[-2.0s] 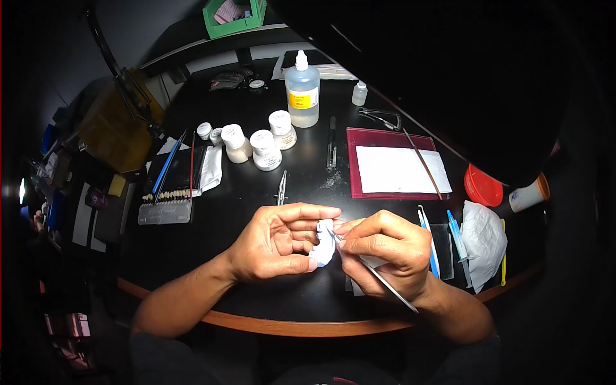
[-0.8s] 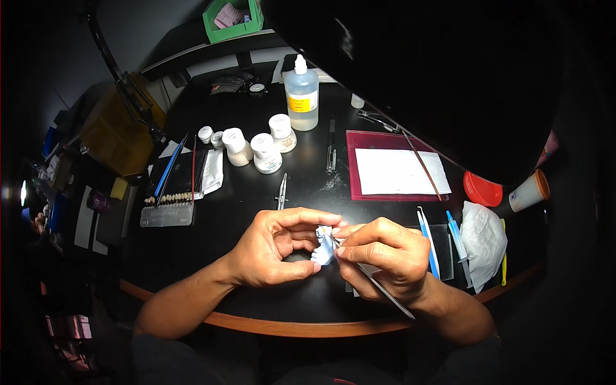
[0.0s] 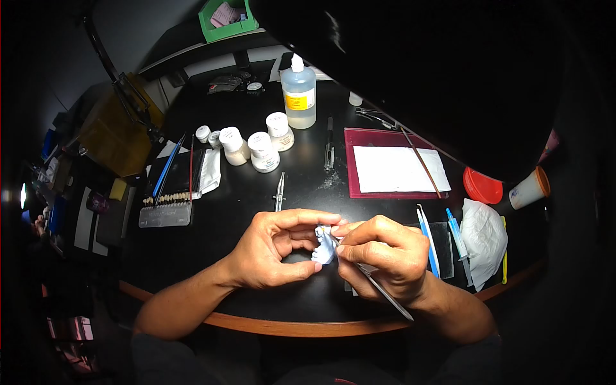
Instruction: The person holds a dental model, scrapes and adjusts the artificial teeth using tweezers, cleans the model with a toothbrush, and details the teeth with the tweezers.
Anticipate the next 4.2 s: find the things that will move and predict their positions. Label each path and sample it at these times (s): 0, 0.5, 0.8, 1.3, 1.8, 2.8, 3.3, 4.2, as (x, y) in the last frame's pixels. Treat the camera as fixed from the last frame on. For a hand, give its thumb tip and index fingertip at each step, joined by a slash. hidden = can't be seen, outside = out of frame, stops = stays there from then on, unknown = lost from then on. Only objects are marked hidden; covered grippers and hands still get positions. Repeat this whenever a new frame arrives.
pale blue dental model: (324, 245) (322, 246) (321, 246) (322, 246) (322, 247) (321, 237) (316, 237) (312, 239)
metal scalpel-like tool: (375, 284) (375, 284) (376, 284) (373, 290) (374, 290) (372, 283) (377, 283) (378, 271)
left hand: (317, 266)/(337, 220) (315, 268)/(335, 221) (314, 267)/(336, 222) (314, 269)/(336, 216) (315, 269)/(334, 215) (323, 269)/(333, 205) (323, 267)/(327, 208) (325, 265)/(320, 217)

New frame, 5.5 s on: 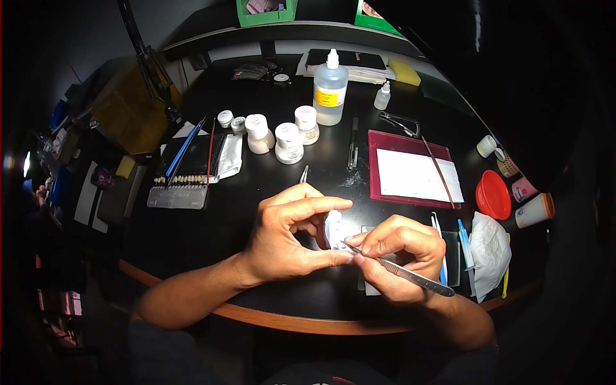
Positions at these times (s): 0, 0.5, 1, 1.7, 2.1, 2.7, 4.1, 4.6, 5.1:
left hand: (348, 256)/(351, 206) (349, 259)/(352, 207) (346, 270)/(355, 208) (348, 267)/(357, 206) (348, 269)/(359, 207) (347, 271)/(362, 206) (339, 259)/(354, 201) (341, 249)/(349, 209) (342, 252)/(346, 215)
right hand: (360, 255)/(369, 257) (360, 258)/(369, 260) (362, 260)/(370, 263) (363, 259)/(371, 261) (361, 261)/(370, 264) (362, 262)/(373, 266) (363, 256)/(365, 253) (371, 250)/(377, 250) (371, 255)/(375, 254)

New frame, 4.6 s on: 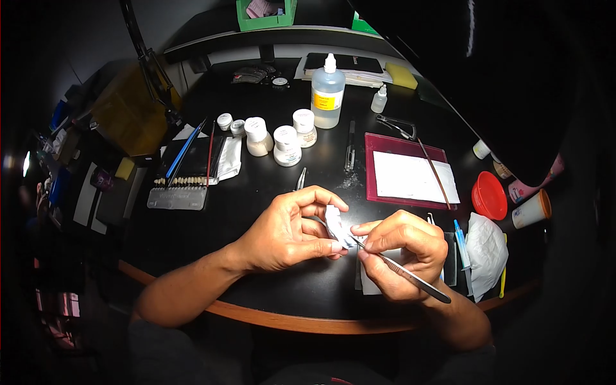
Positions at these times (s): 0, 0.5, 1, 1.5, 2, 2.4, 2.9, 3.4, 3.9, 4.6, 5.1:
left hand: (338, 249)/(346, 210) (339, 251)/(343, 215) (339, 251)/(343, 213) (338, 250)/(342, 212) (337, 245)/(340, 194) (332, 246)/(348, 194) (332, 249)/(349, 197) (335, 250)/(348, 197) (340, 247)/(346, 196) (340, 249)/(339, 197) (340, 246)/(338, 195)

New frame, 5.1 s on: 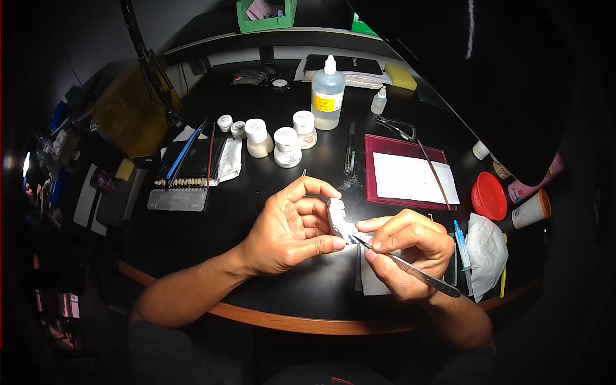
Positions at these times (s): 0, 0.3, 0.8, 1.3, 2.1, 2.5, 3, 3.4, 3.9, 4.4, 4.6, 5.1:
pale blue dental model: (339, 221) (341, 221) (342, 221) (340, 225) (346, 236) stops
left hand: (340, 247)/(339, 196) (341, 247)/(343, 196) (339, 249)/(349, 194) (341, 253)/(350, 199) (341, 260)/(356, 207) stops

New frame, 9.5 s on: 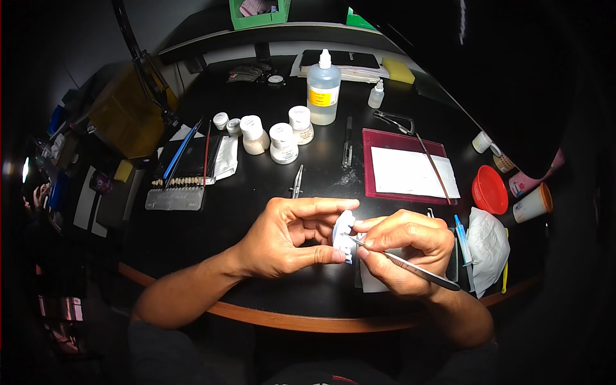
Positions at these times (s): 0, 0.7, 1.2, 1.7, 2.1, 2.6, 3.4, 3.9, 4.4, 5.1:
pale blue dental model: (343, 236) (329, 216) (322, 224) (322, 221) (324, 224) (327, 221) (328, 207) (312, 195) (302, 185) (293, 181)
metal scalpel-like tool: (404, 264) (407, 257) (400, 264) (408, 269) (407, 265) (403, 263) (442, 239) (452, 214) hidden hidden
yellow toothbrush: (506, 262) (506, 262) (506, 262) (506, 262) (506, 262) (506, 262) (506, 262) (506, 262) (511, 253) (518, 241)
left hand: (339, 260)/(357, 204) (336, 239)/(327, 191) (338, 245)/(307, 211) (336, 243)/(307, 207) (337, 244)/(309, 207) (336, 240)/(313, 203) (328, 228)/(334, 179) (309, 208)/(319, 167) (300, 202)/(311, 172) (287, 196)/(298, 169)
right hand: (363, 249)/(370, 248) (371, 239)/(374, 236) (361, 248)/(368, 248) (369, 254)/(378, 254) (367, 249)/(372, 244) (366, 247)/(369, 239) (408, 200)/(401, 204) (442, 186)/(430, 172) (521, 200)/(518, 194) (517, 250)/(519, 253)

